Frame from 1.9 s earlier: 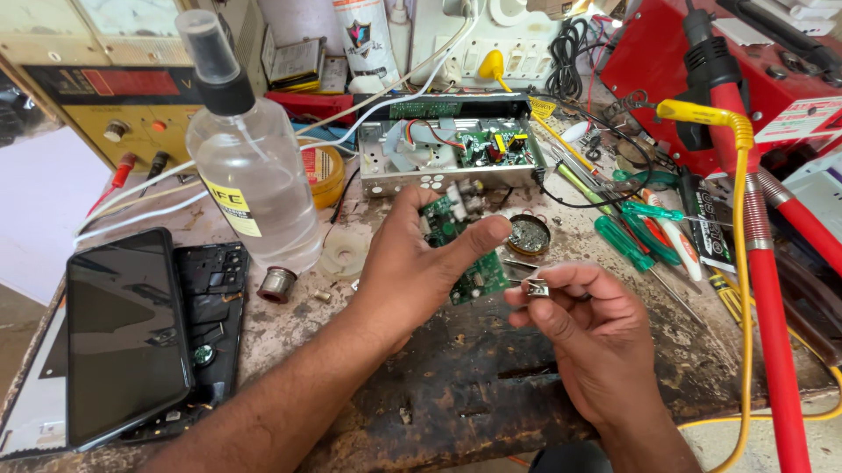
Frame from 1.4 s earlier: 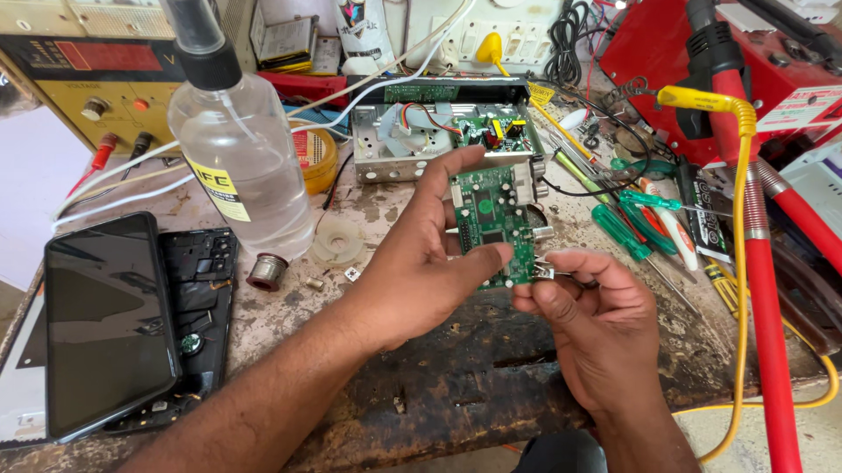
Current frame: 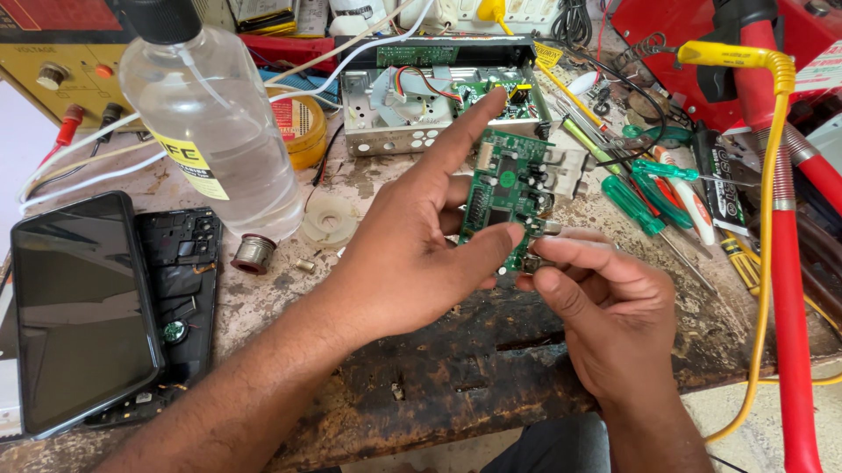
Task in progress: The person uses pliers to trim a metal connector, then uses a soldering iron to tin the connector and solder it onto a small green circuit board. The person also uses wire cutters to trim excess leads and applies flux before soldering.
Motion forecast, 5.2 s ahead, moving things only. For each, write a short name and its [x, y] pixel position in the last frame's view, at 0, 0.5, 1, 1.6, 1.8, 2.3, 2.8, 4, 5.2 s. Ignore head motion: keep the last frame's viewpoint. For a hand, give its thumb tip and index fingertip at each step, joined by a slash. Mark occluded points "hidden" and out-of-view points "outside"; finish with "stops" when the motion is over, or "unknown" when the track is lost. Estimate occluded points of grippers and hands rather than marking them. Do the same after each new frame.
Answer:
small green circuit board: [508, 197] [516, 197] [511, 200] [515, 196] [516, 194] [518, 197] [534, 195] [533, 190] [548, 183]
small metal connector: [531, 261] [529, 261] [531, 261] [533, 261] [534, 258] [530, 261] [544, 254] [559, 260] [573, 264]
left hand: [509, 241]/[493, 87] [508, 244]/[527, 97] [516, 233]/[518, 105] [522, 234]/[520, 114] [513, 237]/[519, 111] [518, 228]/[544, 124] [521, 279]/[543, 112] [532, 279]/[525, 97] [543, 269]/[540, 90]
right hand: [546, 277]/[546, 248] [547, 275]/[551, 256] [548, 272]/[546, 252] [552, 271]/[550, 252] [551, 270]/[546, 249] [548, 272]/[543, 247] [562, 262]/[556, 242] [580, 271]/[581, 245] [586, 274]/[603, 249]

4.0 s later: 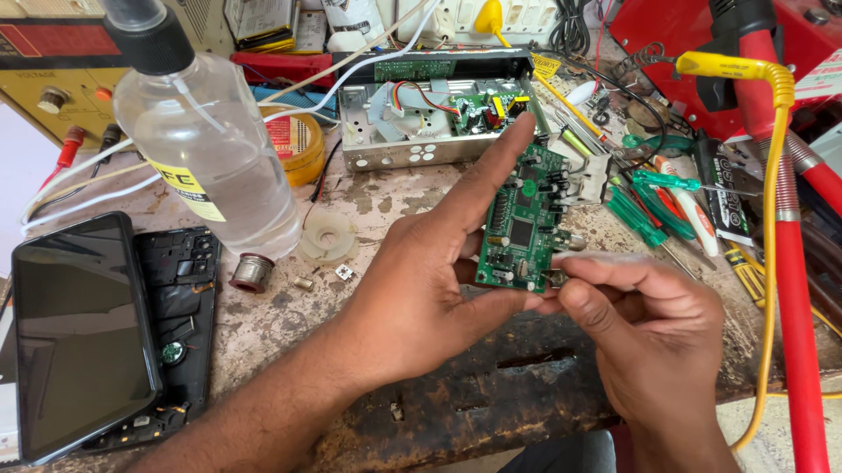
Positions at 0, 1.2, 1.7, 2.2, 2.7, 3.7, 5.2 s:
small green circuit board: [524, 219] [538, 218] [491, 201] [456, 179] [469, 233] [464, 295] [464, 295]
small metal connector: [556, 279] [570, 283] [540, 291] [514, 297] stops
translucent round desoldering wick spool: [328, 238] [328, 238] [328, 238] hidden hidden hidden [482, 273]
left hand: [525, 308]/[514, 126] [534, 300]/[526, 125] [514, 261]/[473, 131] [470, 201]/[454, 171] [459, 217]/[424, 233] [363, 265]/[349, 233] [475, 267]/[517, 239]
right hand: [576, 295]/[577, 268] [581, 299]/[598, 274] [523, 303]/[522, 284] [559, 296]/[564, 276] [695, 281]/[698, 265] [668, 306]/[671, 284] [573, 270]/[573, 237]

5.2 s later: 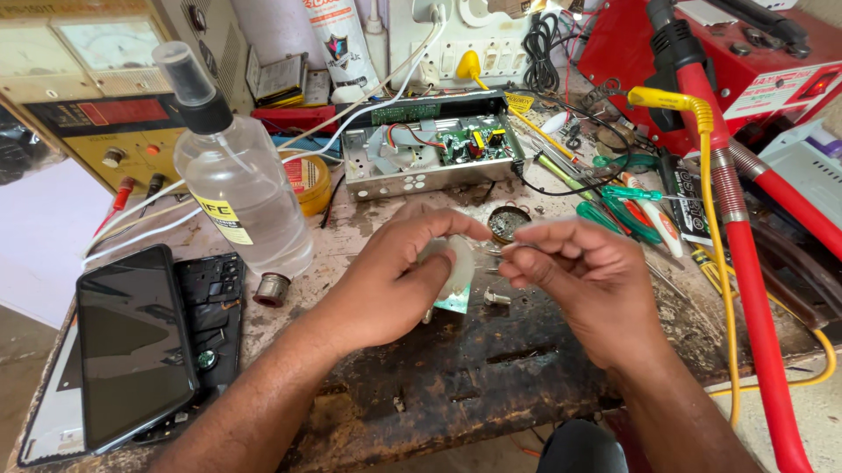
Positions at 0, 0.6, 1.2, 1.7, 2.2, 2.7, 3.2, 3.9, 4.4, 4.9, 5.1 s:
translucent round desoldering wick spool: [450, 264] [447, 274] [462, 276] [433, 256] [431, 267] [414, 258] [386, 243] [417, 274] [431, 302] [479, 358] [531, 441]
green-handled wire cutters: [616, 192] [616, 192] [616, 192] [616, 192] [616, 192] [597, 176] [541, 108] [548, 178] [586, 300] [610, 438] [610, 453]
left hand: [444, 259]/[474, 237] [487, 285]/[484, 266] [495, 283]/[499, 270] [472, 255]/[476, 249] [461, 245]/[468, 239] [441, 228]/[446, 235] [430, 223]/[433, 212] [462, 250]/[468, 242] [457, 249]/[471, 248] [516, 316]/[524, 327] [584, 404]/[580, 410]
right hand: [524, 260]/[522, 235] [521, 270]/[517, 259] [519, 285]/[517, 274] [634, 192]/[630, 173] [591, 169]/[602, 167] [589, 165]/[593, 160] [586, 118]/[591, 100] [588, 159]/[623, 65] outside/[539, 207] [618, 449]/[587, 363] [618, 436]/[594, 391]

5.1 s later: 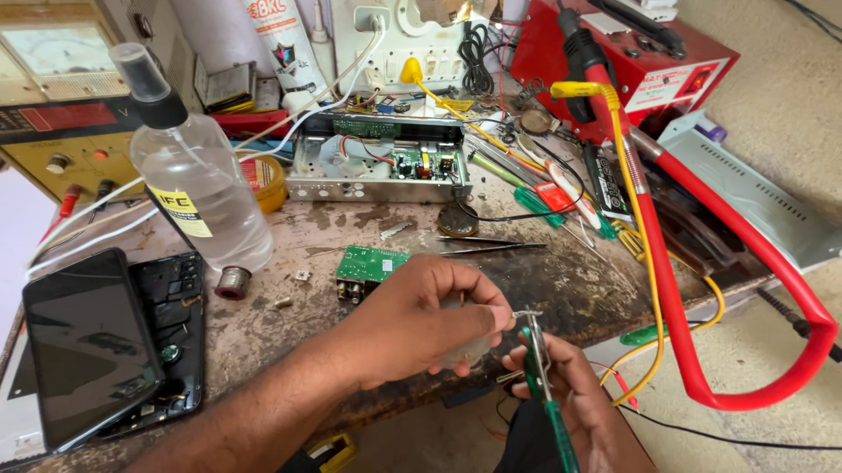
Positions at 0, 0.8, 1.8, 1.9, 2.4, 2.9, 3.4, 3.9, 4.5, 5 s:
translucent round desoldering wick spool: [460, 339] hidden [363, 232] [363, 229] [362, 223] [367, 225] [351, 210] [354, 214] hidden hidden
green-handled wire cutters: [543, 381] [525, 411] [535, 191] [518, 139] [507, 144] [496, 149] stops
small round flux tin: [458, 219] [458, 219] [458, 219] [458, 219] [458, 219] [454, 215] [430, 191] [432, 203] [420, 211] [418, 215]
left hand: [503, 316]/[504, 327] [496, 356]/[492, 366] [397, 210]/[402, 208] [388, 212]/[391, 214] [384, 211]/[389, 211] [387, 206]/[387, 203] [385, 203]/[382, 196] [383, 201]/[385, 192] [388, 224]/[383, 212] [387, 247]/[390, 229]
right hand: [552, 371]/[533, 340] [522, 384]/[507, 378] [518, 259]/[580, 172] [489, 187]/[562, 117] [471, 167]/[505, 126] [427, 222]/[463, 189] [407, 214]/[434, 154] [405, 228]/[436, 172] [398, 229]/[420, 180] [403, 240]/[424, 183]

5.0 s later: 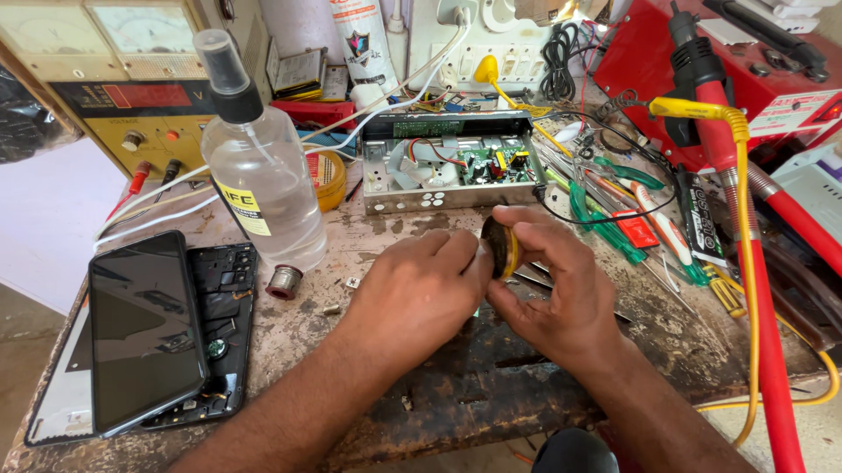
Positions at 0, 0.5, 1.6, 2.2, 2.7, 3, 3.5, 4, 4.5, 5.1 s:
translucent round desoldering wick spool: hidden hidden [451, 280] [421, 251] [424, 263] hidden hidden hidden hidden hidden
small round flux tin: [499, 248] [530, 220] [503, 269] stops
yellow soldering iron: [674, 108] [674, 108] [679, 109] [694, 105] [509, 254] [520, 282] [731, 290] [678, 258] [679, 264] [675, 361]
left hand: [462, 285]/[468, 265] [454, 247]/[465, 233] [468, 235]/[476, 235] [447, 219]/[451, 221] [461, 262]/[454, 254] [443, 312]/[436, 300] [446, 328]/[448, 310] [441, 334]/[445, 312] [438, 334]/[442, 314] [432, 343]/[427, 329]
right hand: [480, 278]/[524, 224] [517, 254]/[560, 173] [660, 146]/[696, 136] [665, 91]/[663, 89] [467, 320]/[499, 246] [451, 343]/[515, 260] [697, 285]/[714, 254] [647, 254]/[653, 252] [656, 258]/[660, 254] [651, 362]/[661, 346]

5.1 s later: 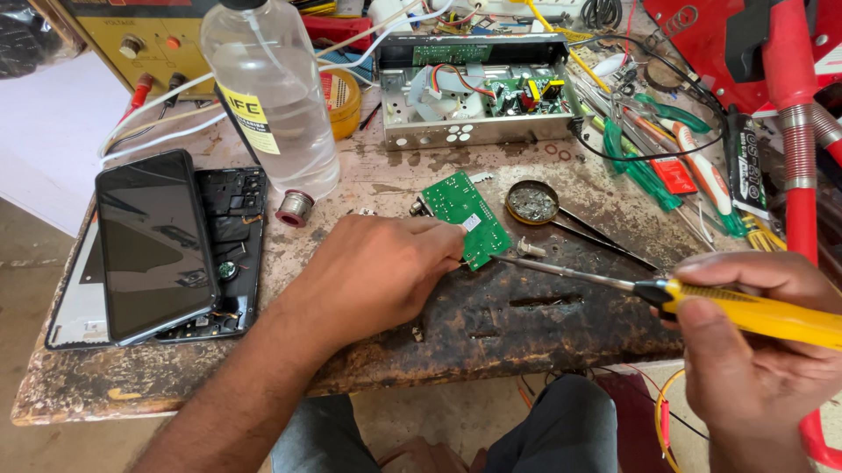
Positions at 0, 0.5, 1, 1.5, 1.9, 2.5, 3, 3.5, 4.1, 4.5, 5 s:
small green circuit board: [464, 219] [457, 221] [455, 217] [455, 218] [453, 215] [450, 211] stops
yellow soldering iron: [710, 302] [665, 304] [659, 297] [667, 301] [654, 306] [646, 318] [632, 328] [617, 355] [612, 369] [609, 367] [622, 361]
left hand: [450, 266]/[445, 252] [432, 266]/[436, 254] [427, 268]/[438, 252] [425, 273]/[439, 252] [422, 272]/[430, 257] [429, 269]/[427, 263] [428, 272]/[427, 266] [429, 274]/[426, 269] [426, 275]/[429, 269] [429, 273]/[430, 265] [428, 274]/[436, 262]
right hand: [696, 293]/[707, 278] [647, 296]/[661, 283] [652, 291]/[667, 279] [657, 294]/[671, 289] [637, 294]/[651, 282] [624, 308]/[645, 297] [606, 316]/[630, 295] [579, 336]/[604, 311] [571, 347]/[597, 325] [572, 343]/[596, 328] [584, 340]/[607, 332]

